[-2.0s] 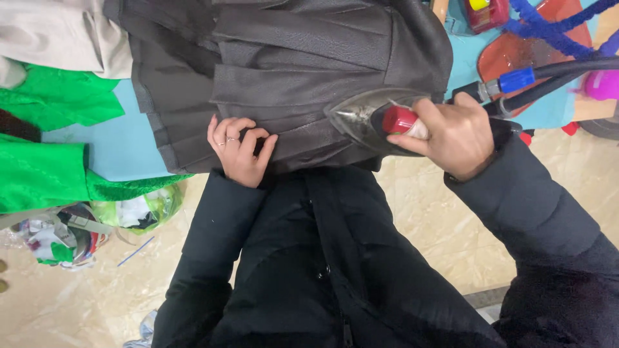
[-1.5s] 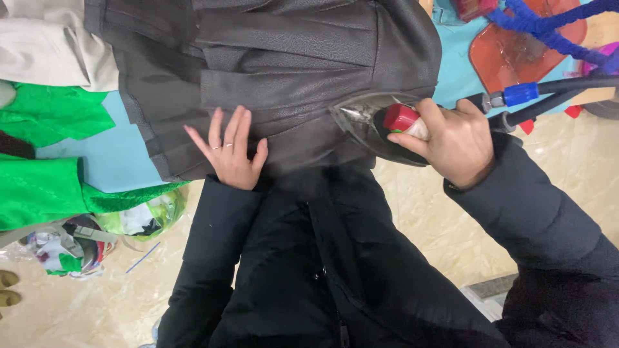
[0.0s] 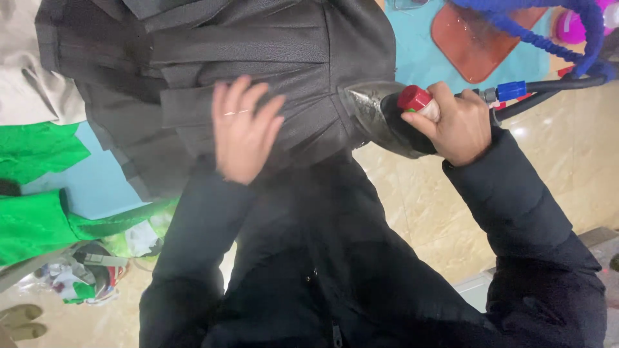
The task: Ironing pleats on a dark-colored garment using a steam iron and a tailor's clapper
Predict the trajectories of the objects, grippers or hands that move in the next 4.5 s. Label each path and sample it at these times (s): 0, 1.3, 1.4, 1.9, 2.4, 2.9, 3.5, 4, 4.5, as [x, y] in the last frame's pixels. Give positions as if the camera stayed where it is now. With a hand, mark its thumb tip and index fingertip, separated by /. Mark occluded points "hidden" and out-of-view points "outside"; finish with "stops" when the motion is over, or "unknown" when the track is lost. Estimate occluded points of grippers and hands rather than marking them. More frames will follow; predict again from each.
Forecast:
steam iron with red handle: [411, 118] [335, 110] [345, 113] [336, 108] [411, 109] [348, 108] [352, 112] [416, 107] [504, 88]
dark pleated skirt: [227, 82] [232, 92] [228, 94] [230, 90] [231, 94] [232, 92] [234, 93] [230, 90] [237, 81]
left hand: [284, 115]/[282, 98] [173, 113]/[182, 116] [167, 112]/[179, 120] [175, 115]/[179, 117] [234, 158]/[220, 149] [219, 151]/[217, 154] [219, 149]/[215, 154] [237, 149]/[220, 124] [339, 136]/[330, 98]
right hand: [405, 117]/[432, 97] [318, 120]/[342, 93] [334, 117]/[358, 92] [321, 116]/[347, 92] [400, 112]/[431, 91] [339, 127]/[362, 102] [342, 123]/[367, 99] [411, 119]/[437, 86] [502, 69]/[516, 65]

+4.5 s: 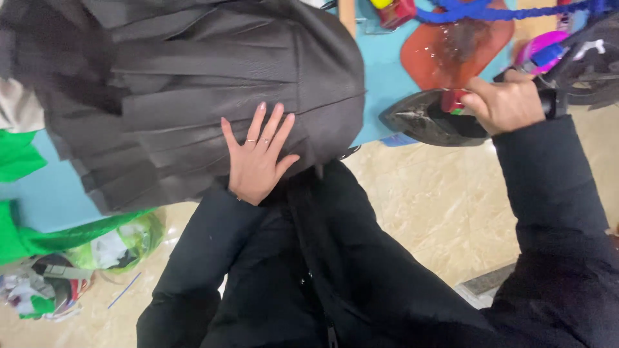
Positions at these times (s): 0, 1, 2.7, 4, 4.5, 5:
steam iron with red handle: [462, 114] [469, 65] stops
dark pleated skirt: [198, 97] [200, 104] [181, 113] [169, 98] [173, 104] [178, 112]
olive-brown tailor's pressing ham: hidden hidden hidden [298, 121] [288, 130] [288, 130]
wooden clip hanger: [347, 17] [347, 17] [347, 17] [347, 17] [330, 10] outside
left hand: [303, 154]/[293, 117] [165, 141]/[126, 139] [79, 145]/[66, 144] [261, 148]/[255, 112] [209, 177]/[164, 149] [264, 185]/[236, 150]
right hand: [460, 96]/[473, 93] [371, 101]/[375, 76] [266, 81]/[253, 68] [297, 126]/[280, 116] [323, 77]/[323, 66] [291, 45]/[279, 12]

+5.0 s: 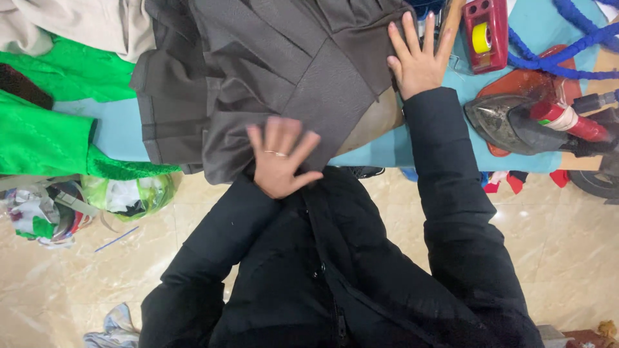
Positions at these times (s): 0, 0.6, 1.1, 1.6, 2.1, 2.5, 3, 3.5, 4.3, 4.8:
steam iron with red handle: [540, 126] [540, 120] [525, 134] [395, 134] [427, 102] [440, 105] [391, 124] [368, 85] [381, 80] [375, 137]
dark pleated skirt: [271, 82] [279, 95] [280, 100] [276, 102] [274, 100] [277, 101] [274, 105] [263, 105] [260, 102] [273, 95]
wooden clip hanger: [452, 24] [453, 61] stops
left hand: [321, 174]/[309, 133] [330, 180]/[327, 161] [326, 175]/[324, 167] [322, 183]/[320, 169] [319, 189]/[314, 172] [317, 190]/[313, 174] [316, 194]/[313, 177] [312, 198]/[298, 191] [291, 184]/[283, 186] [292, 177]/[282, 176]
right hand: [386, 56]/[388, 24] [525, 109]/[564, 74] [518, 121]/[540, 111] [370, 162]/[394, 133] [411, 100]/[447, 75] [435, 71]/[466, 76] [367, 148]/[396, 117] [347, 101]/[377, 59] [366, 87]/[398, 52] [344, 169]/[366, 143]

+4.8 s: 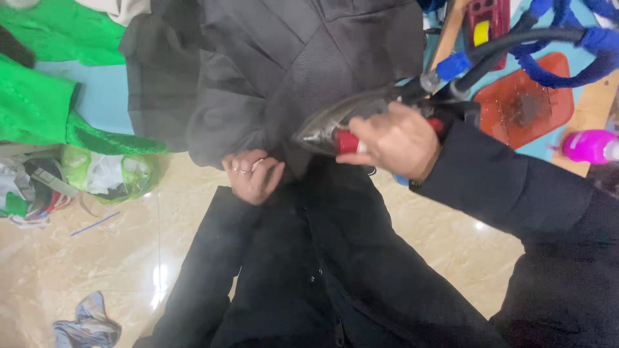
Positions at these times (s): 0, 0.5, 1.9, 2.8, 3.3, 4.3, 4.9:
steam iron with red handle: [372, 126] [447, 158] [543, 132] stops
dark pleated skirt: [271, 77] [273, 76] [277, 64] [251, 60] [253, 66] [249, 79] [223, 37]
olive-brown tailor's pressing ham: [366, 119] [366, 119] [370, 113] [446, 56] [420, 34] stops
left hand: [285, 164]/[275, 162] [304, 159]/[300, 147] outside [195, 17]/outside [275, 77]/[273, 29] outside unknown
right hand: [339, 156]/[363, 131] [419, 174]/[437, 150] [380, 115]/[389, 95] [504, 117]/[490, 87] [455, 115]/[490, 115] [412, 80]/[396, 86] unknown

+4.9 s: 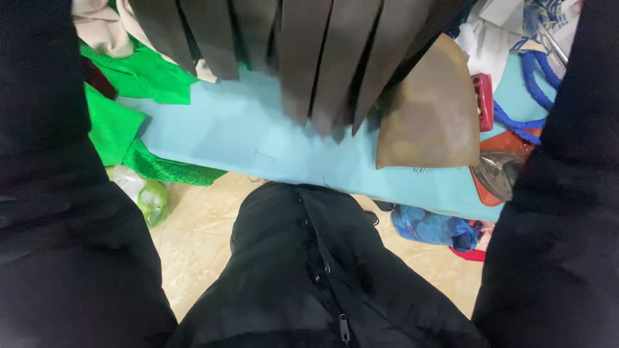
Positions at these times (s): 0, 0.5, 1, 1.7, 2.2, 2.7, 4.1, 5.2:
dark pleated skirt: [284, 91] [269, 69] [260, 101] [247, 97] [239, 91] [236, 89] [229, 57] [284, 79]
olive-brown tailor's pressing ham: [430, 108] [430, 108] [430, 108] [430, 108] [430, 108] [430, 108] [440, 110] [411, 199]

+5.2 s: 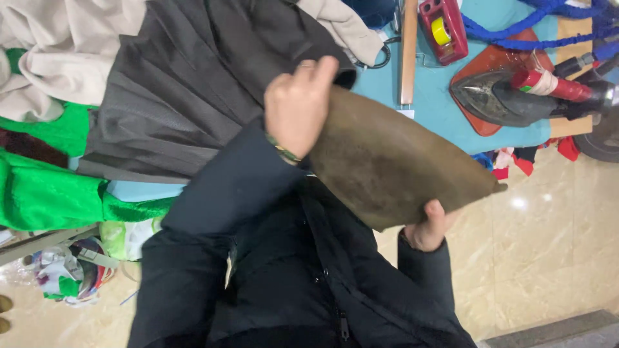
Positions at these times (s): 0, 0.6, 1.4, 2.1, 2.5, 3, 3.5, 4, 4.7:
dark pleated skirt: [203, 87] [330, 91] [317, 115] [309, 113] [302, 114] [322, 97] [318, 98] [310, 97] [323, 100]
left hand: [323, 73]/[328, 73] [446, 206]/[452, 189] [222, 104]/[210, 106] [201, 80]/[197, 79] [210, 104]/[203, 109] [285, 118]/[283, 106] [278, 107]/[271, 103] [328, 128]/[338, 102] [303, 117]/[305, 96]
right hand: [434, 196]/[465, 175] [420, 112]/[400, 92] [440, 110]/[403, 113] [393, 128]/[383, 124] [381, 133]/[382, 133] [393, 137]/[393, 138] [364, 134]/[372, 113] [348, 142]/[342, 120] [512, 103]/[547, 78]

